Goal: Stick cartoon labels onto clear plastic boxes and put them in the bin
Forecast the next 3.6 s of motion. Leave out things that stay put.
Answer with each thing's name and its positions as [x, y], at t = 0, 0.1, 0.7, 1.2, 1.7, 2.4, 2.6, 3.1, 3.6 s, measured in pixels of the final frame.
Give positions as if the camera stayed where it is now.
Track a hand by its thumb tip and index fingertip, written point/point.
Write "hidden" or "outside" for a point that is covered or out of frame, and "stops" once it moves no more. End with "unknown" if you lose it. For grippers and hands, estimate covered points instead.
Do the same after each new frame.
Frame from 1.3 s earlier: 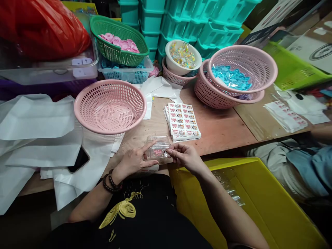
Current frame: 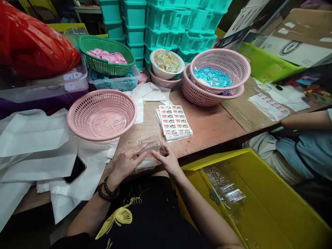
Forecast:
cartoon label sheet: [146, 165] [146, 166] [137, 166] [145, 180] [153, 172] [153, 180] [154, 165] stops
left hand: [146, 154]/[146, 146] [145, 155]/[146, 147] [136, 148]/[136, 142] [148, 173]/[145, 157] [150, 168]/[150, 164] [148, 172]/[142, 172] [146, 166]/[144, 167] [145, 165]/[147, 163] [145, 164]/[146, 162]
right hand: [153, 151]/[156, 143] [154, 150]/[159, 139] [153, 158]/[150, 141] [154, 166]/[152, 148] [158, 166]/[166, 171] [169, 175]/[165, 178] [173, 140]/[173, 139] [149, 134]/[152, 134] [150, 134]/[152, 134]

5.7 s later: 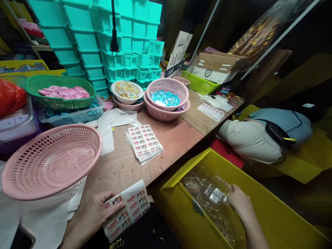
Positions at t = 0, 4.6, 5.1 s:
cartoon label sheet: [126, 210] [185, 139] [178, 144]
long stack of clear plastic boxes: hidden [188, 117] [183, 124]
left hand: [124, 200]/[120, 202] [180, 125]/[176, 130] [175, 128]/[172, 133]

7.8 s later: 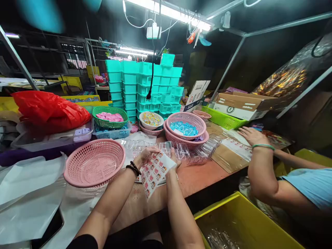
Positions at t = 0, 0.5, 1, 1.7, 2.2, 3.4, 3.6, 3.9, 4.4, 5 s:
cartoon label sheet: [156, 172] [164, 176] [151, 168] outside [115, 229] [129, 242] [133, 228] [135, 209] [134, 202] [133, 203]
long stack of clear plastic boxes: [192, 151] [194, 151] [198, 148] [201, 152] stops
left hand: [160, 145]/[163, 146] [160, 148]/[162, 149] [146, 148]/[148, 147] [92, 208]/[98, 205] [101, 194]/[109, 189] [133, 213]/[126, 223] [128, 205]/[126, 209] [127, 191]/[126, 181] [131, 191]/[129, 190] [131, 192]/[130, 187]

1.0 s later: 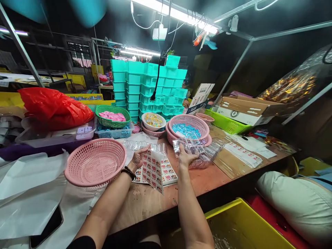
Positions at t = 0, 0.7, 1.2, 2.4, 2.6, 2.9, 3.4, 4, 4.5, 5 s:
cartoon label sheet: [152, 170] outside [114, 231] [128, 246] [132, 231] [134, 211] [134, 204] [133, 205] [134, 206] [135, 209]
left hand: [148, 149]/[150, 148] [92, 209]/[98, 205] [101, 194]/[109, 189] [133, 215]/[125, 225] [128, 207]/[126, 211] [127, 193]/[127, 182] [131, 193]/[129, 192] [131, 194]/[130, 189] [132, 193]/[131, 196] [132, 194]/[131, 201]
right hand: [179, 142]/[194, 146] [136, 192]/[127, 176] [121, 189]/[122, 180] [142, 219]/[132, 226] [151, 200]/[146, 197] [138, 163]/[142, 167] [130, 162]/[136, 164] [141, 159]/[138, 163] [127, 165]/[133, 165] [131, 167]/[133, 167]

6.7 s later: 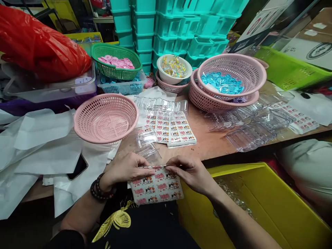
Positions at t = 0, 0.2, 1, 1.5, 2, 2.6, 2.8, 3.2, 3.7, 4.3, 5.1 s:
cartoon label sheet: [157, 185] [155, 191] [146, 168] [146, 169] [148, 172] [151, 166] [152, 169] [157, 183] [154, 196] [152, 186] [151, 185]
left hand: [154, 173]/[150, 175] [150, 175]/[147, 175] [138, 164]/[138, 165] [139, 162]/[139, 164] [144, 160]/[140, 163] [145, 163]/[143, 157] [147, 162]/[145, 160] [153, 172]/[154, 166] [150, 181]/[150, 185] [137, 185]/[145, 187] [138, 180]/[146, 182]
right hand: [167, 166]/[166, 168] [169, 172]/[163, 171] [147, 136]/[152, 138] [146, 136]/[152, 138] [149, 137]/[152, 140] [153, 161]/[158, 162] [158, 167]/[163, 164] [157, 165]/[156, 169] [164, 189]/[159, 188] [146, 156]/[154, 158] [150, 156]/[154, 157]

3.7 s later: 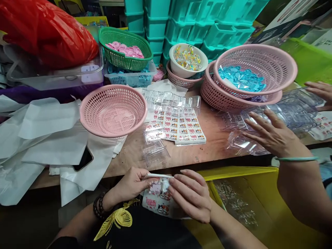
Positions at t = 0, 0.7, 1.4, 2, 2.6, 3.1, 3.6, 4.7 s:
cartoon label sheet: [162, 196] [160, 185] [157, 183] [158, 195] [137, 194] [150, 188] [150, 202] [156, 181]
left hand: [159, 181]/[157, 184] [143, 183]/[152, 185] [144, 178]/[153, 180] [149, 186]/[152, 189] [125, 176]/[129, 176] [132, 176]/[126, 156] [151, 193]/[147, 190] [144, 176]/[147, 177]
right hand: [174, 190]/[168, 188] [155, 154]/[163, 157] [158, 154]/[163, 156] [159, 157]/[165, 150] [153, 169]/[150, 156] [163, 188]/[166, 183] [171, 192]/[164, 190] [155, 145]/[159, 148]

